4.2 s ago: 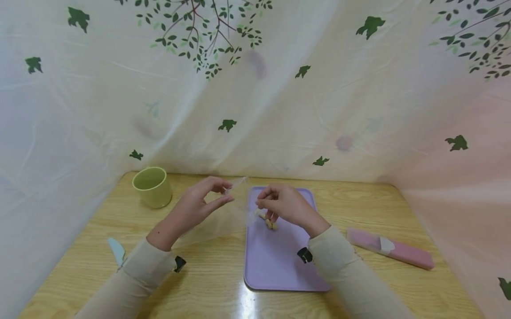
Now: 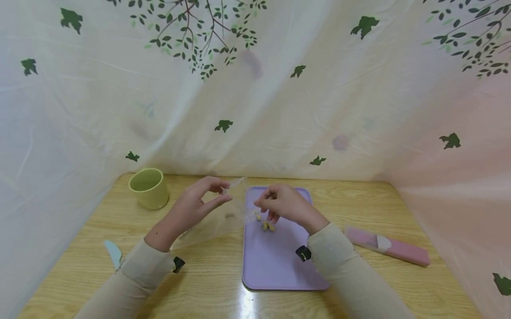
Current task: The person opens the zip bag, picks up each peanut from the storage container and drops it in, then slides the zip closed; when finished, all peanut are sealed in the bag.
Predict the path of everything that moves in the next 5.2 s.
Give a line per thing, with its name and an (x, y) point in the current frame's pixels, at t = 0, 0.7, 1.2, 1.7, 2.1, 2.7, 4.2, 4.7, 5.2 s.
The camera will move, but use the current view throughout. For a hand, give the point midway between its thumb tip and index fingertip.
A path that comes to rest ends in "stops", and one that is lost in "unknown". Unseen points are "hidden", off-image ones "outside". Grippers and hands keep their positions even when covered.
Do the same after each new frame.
right hand: (258, 205) (268, 187) (262, 208) (261, 213) (257, 214) (260, 203) (258, 200) (269, 190) (265, 204)

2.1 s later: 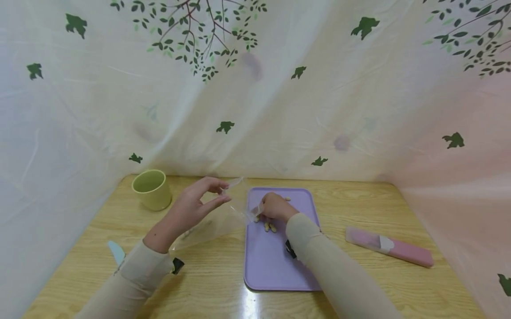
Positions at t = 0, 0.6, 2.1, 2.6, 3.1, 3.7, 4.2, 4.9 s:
right hand: (259, 215) (262, 204) (260, 201) (271, 191) (266, 205) (263, 218) (260, 221) (262, 214)

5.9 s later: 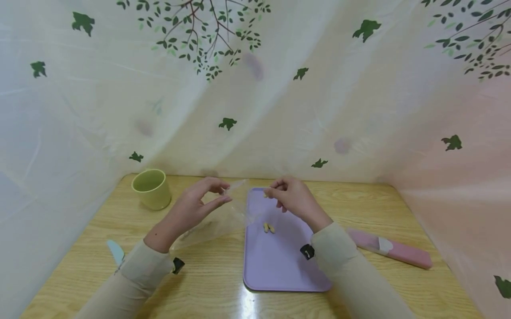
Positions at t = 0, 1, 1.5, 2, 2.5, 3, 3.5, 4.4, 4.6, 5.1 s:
peanut in shell: (271, 229) (271, 229) (271, 229) (271, 229) (271, 229) (271, 229) (277, 236) (278, 231) (280, 227) (280, 215)
right hand: (268, 192) (260, 205) (264, 199) (272, 197) (277, 210) (276, 225) (275, 233) (278, 229) (280, 227) (280, 214)

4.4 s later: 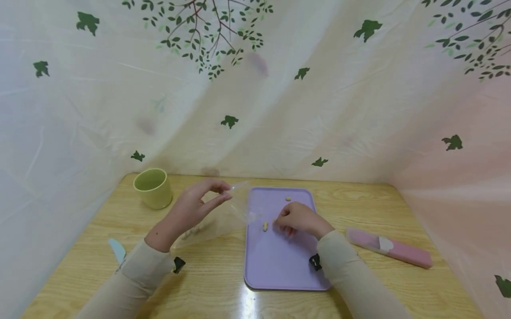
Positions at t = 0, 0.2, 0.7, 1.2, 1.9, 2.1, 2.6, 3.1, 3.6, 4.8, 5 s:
peanut in shell: (275, 225) (278, 221) (278, 209) (265, 204) (257, 205) hidden hidden hidden hidden hidden hidden
peanut in shell: (265, 227) (265, 227) (265, 227) (265, 227) (265, 227) (265, 227) (265, 227) (265, 227) (265, 227) (268, 222) (271, 213)
right hand: (278, 225) (279, 223) (280, 211) (267, 205) (259, 206) (260, 205) (268, 197) (276, 195) (269, 218) (269, 220) (274, 210)

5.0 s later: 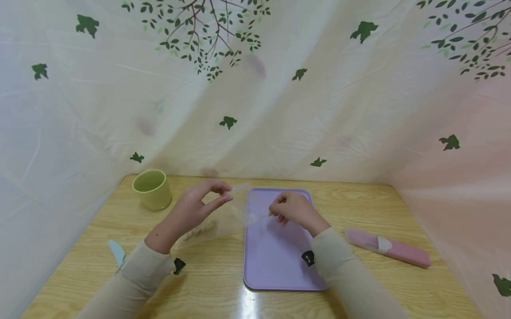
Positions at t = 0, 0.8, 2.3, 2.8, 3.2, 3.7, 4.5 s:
peanut in shell: (270, 214) (262, 201) hidden hidden hidden hidden hidden
right hand: (273, 211) (266, 199) (280, 188) (288, 191) (288, 197) (287, 200) (282, 193)

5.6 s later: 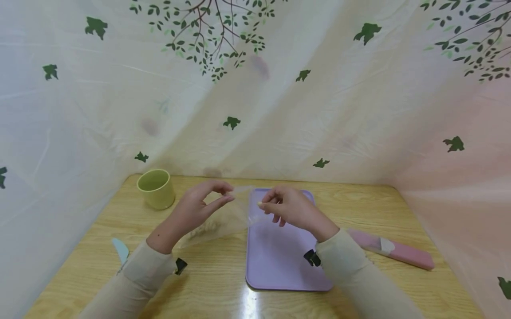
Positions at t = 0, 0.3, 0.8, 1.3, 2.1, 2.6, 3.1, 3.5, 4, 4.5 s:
clear plastic zip bag: (220, 219) (220, 218) (220, 218) (223, 217) (231, 226) (229, 226) (225, 228) stops
left hand: (232, 196) (233, 195) (232, 195) (231, 192) (229, 198) (211, 182) (206, 187) (194, 184) (190, 185) (194, 189)

